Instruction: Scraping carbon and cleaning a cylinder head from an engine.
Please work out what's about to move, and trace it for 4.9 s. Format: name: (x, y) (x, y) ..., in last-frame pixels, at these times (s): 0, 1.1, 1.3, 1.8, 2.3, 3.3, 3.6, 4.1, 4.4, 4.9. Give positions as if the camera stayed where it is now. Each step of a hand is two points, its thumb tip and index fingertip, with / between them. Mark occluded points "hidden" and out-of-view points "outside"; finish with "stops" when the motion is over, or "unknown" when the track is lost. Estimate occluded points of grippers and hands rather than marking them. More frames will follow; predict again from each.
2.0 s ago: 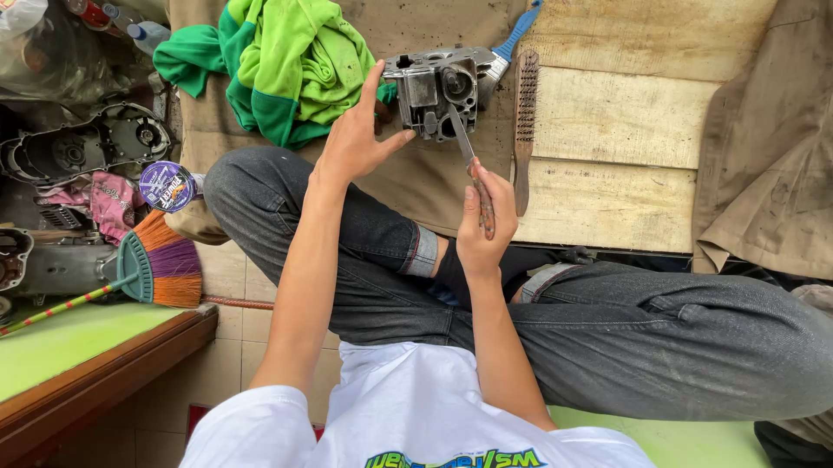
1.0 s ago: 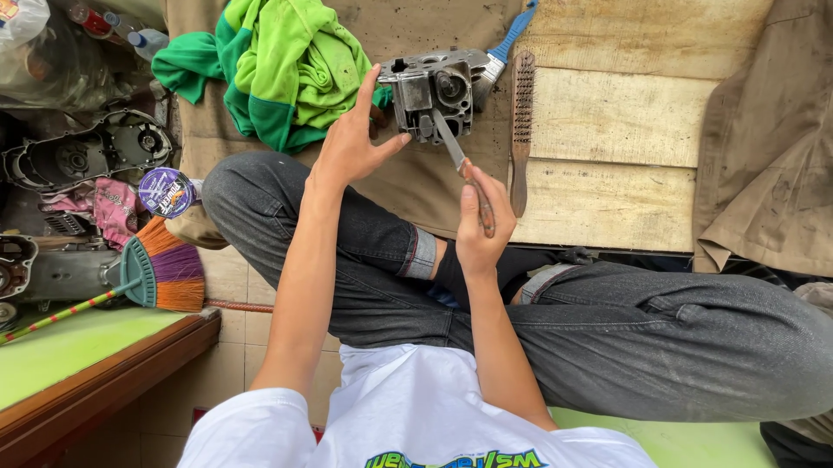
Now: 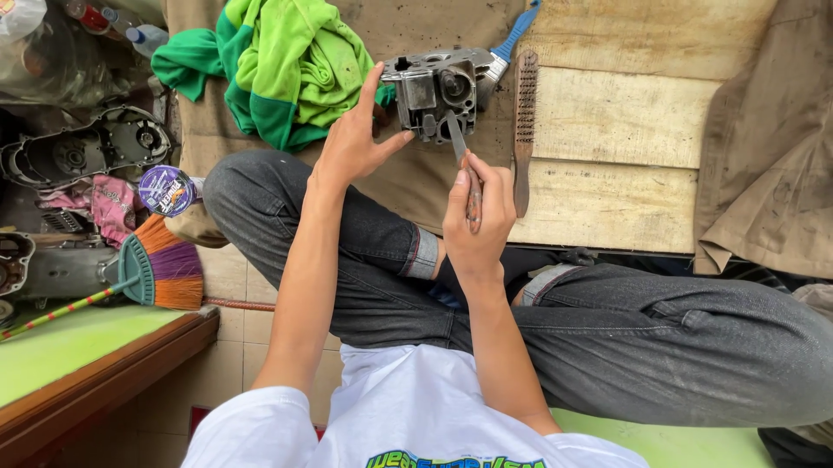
wooden-handled knife: (466, 166) (463, 176) (462, 173) (458, 175) (470, 174) (489, 173) (483, 172) (508, 134) (512, 138) (513, 147)
right hand: (464, 173)/(469, 156) (457, 192)/(464, 172) (457, 190)/(463, 175) (447, 194)/(448, 174) (461, 196)/(460, 170) (475, 193)/(480, 172) (473, 193)/(477, 170) (496, 145)/(496, 123) (513, 150)/(514, 128) (505, 161)/(511, 142)

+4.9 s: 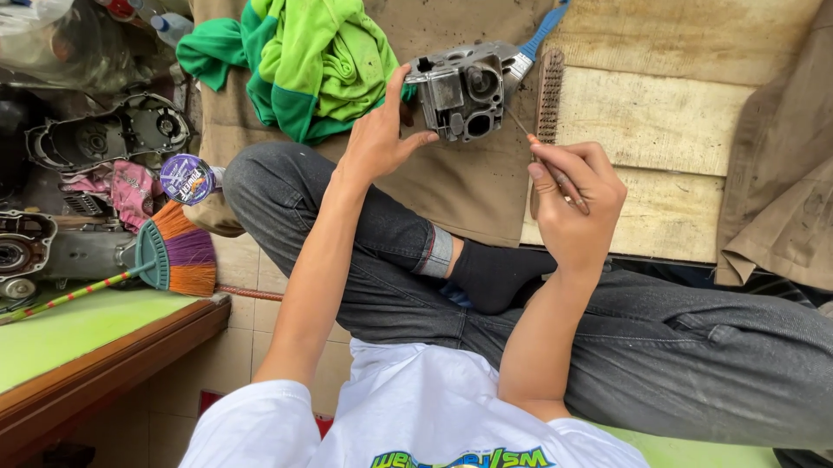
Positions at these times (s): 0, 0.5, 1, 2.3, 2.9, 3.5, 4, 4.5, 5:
wooden-handled knife: (539, 148) (521, 147) (535, 152) (518, 156) (527, 152) (518, 159) (509, 164) (508, 170) (508, 151)
right hand: (530, 162)/(537, 143) (513, 156)/(515, 144) (533, 155)/(533, 142) (516, 158)/(515, 149) (520, 156)/(527, 145) (510, 162)/(515, 150) (501, 180)/(504, 169) (507, 193)/(503, 177) (501, 166)/(509, 147)

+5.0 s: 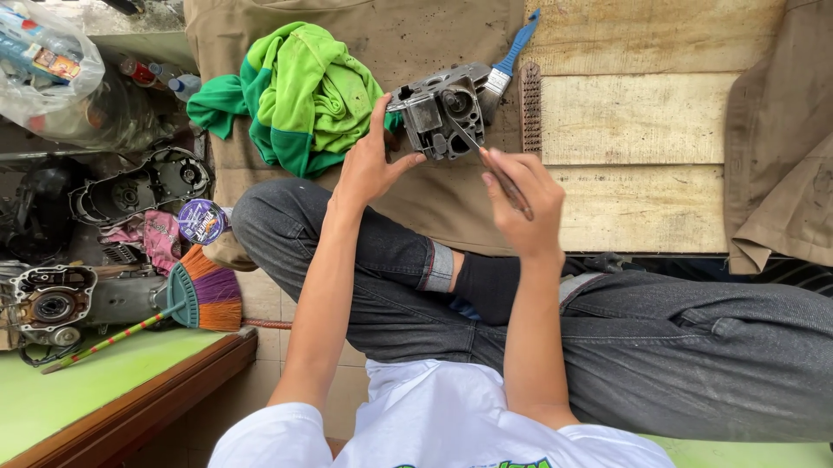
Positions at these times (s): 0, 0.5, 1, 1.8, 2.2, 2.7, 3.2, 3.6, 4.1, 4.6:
wooden-handled knife: (488, 159) (485, 166) (489, 166) (469, 157) (472, 152) (478, 161) (478, 166) (475, 162) (472, 159) (471, 155)
right hand: (484, 173)/(488, 154) (478, 172)/(480, 149) (484, 176)/(485, 153) (463, 169)/(464, 146) (467, 162)/(472, 138) (475, 174)/(477, 151) (476, 178)/(478, 155) (474, 175)/(474, 152) (470, 173)/(470, 150) (466, 166)/(468, 143)

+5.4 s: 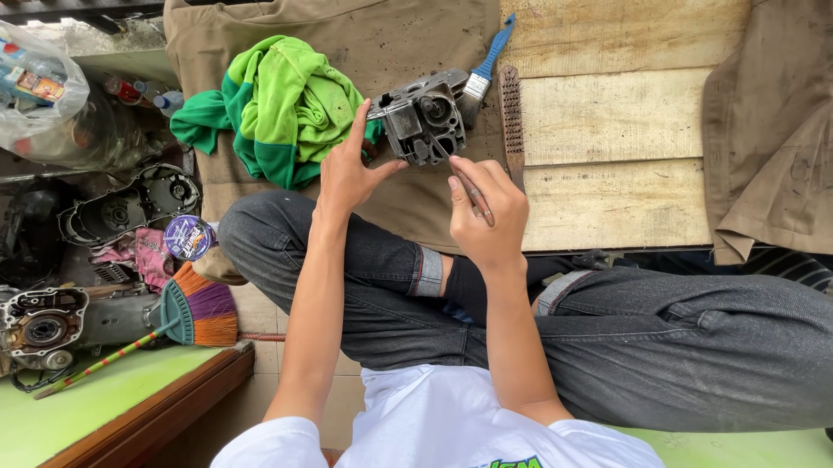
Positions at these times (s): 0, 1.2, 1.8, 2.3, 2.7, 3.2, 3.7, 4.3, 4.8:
right hand: (454, 178)/(454, 158) (442, 168)/(443, 146) (443, 169)/(443, 145) (444, 171)/(442, 146) (439, 168)/(440, 147) (439, 166)/(441, 145) (455, 177)/(453, 157) (445, 176)/(444, 155) (445, 185)/(446, 167)

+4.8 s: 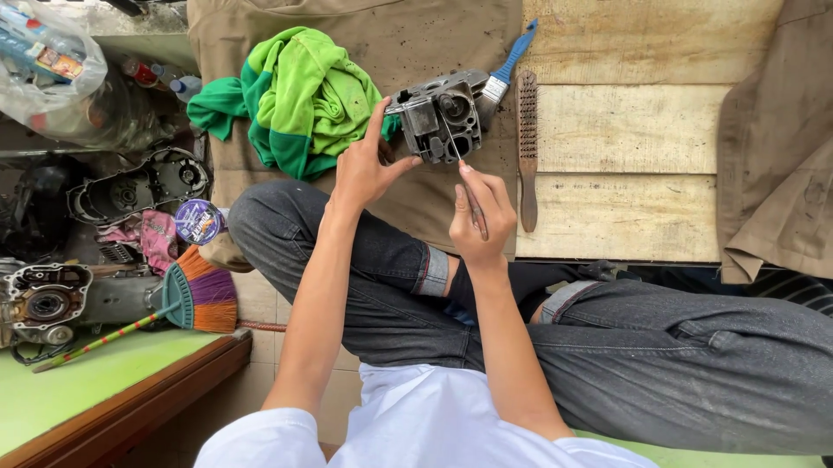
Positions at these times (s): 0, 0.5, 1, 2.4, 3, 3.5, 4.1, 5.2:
wooden-handled knife: (465, 173) (460, 181) (457, 185) (471, 181) (471, 180) (463, 179) (482, 176) (467, 191)
right hand: (460, 184)/(464, 166) (457, 193)/(460, 178) (456, 200)/(456, 185) (468, 198)/(474, 182) (468, 198)/(472, 184) (457, 197)/(463, 179) (488, 194)/(498, 175) (475, 223)/(472, 181)

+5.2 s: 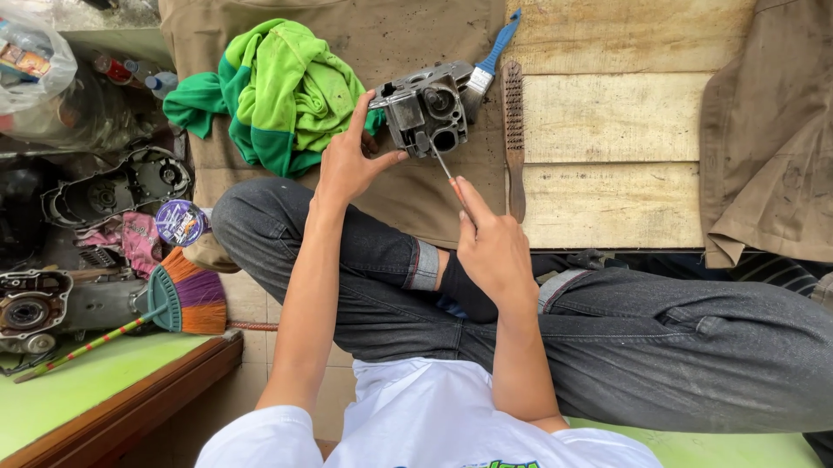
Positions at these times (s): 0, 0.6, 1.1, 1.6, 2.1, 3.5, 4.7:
wooden-handled knife: (454, 185) (456, 178) (453, 183) (467, 176) (472, 174) (463, 170) (473, 171)
right hand: (463, 217)/(460, 175) (462, 210)/(463, 169) (459, 215)/(458, 174) (471, 206)/(472, 166) (480, 205)/(494, 181) (460, 174)/(459, 159) (470, 179)/(472, 162)

